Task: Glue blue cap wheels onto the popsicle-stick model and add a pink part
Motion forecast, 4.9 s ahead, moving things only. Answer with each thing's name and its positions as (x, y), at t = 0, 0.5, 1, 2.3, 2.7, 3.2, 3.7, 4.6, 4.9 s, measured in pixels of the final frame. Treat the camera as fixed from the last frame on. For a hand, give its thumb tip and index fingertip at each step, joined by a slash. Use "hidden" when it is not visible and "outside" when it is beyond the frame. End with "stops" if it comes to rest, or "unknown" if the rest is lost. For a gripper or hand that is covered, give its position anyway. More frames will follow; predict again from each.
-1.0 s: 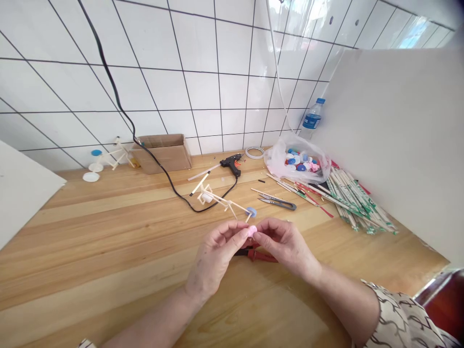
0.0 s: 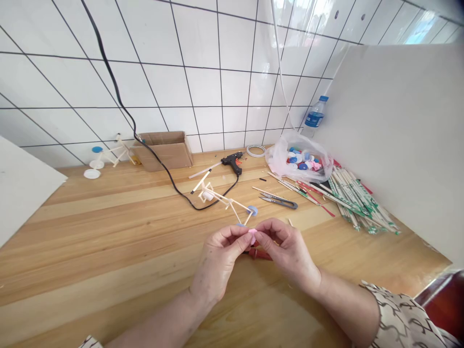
small pink plastic piece: (252, 236) (253, 234) (253, 231) (253, 230) (251, 232) (250, 230) (251, 232) (251, 226) (251, 227)
left hand: (257, 236)/(255, 236) (255, 235)/(254, 236) (255, 233)/(256, 233) (254, 231)/(252, 232) (251, 230)/(251, 229) (247, 230)/(250, 225) (247, 230)/(248, 226) (248, 229)/(249, 228) (250, 235)/(251, 232)
right hand: (255, 232)/(253, 239) (254, 233)/(252, 239) (254, 230)/(254, 232) (253, 234)/(249, 229) (253, 234)/(249, 229) (253, 230)/(251, 226) (252, 235)/(254, 234) (256, 227)/(256, 224) (255, 228)/(250, 224)

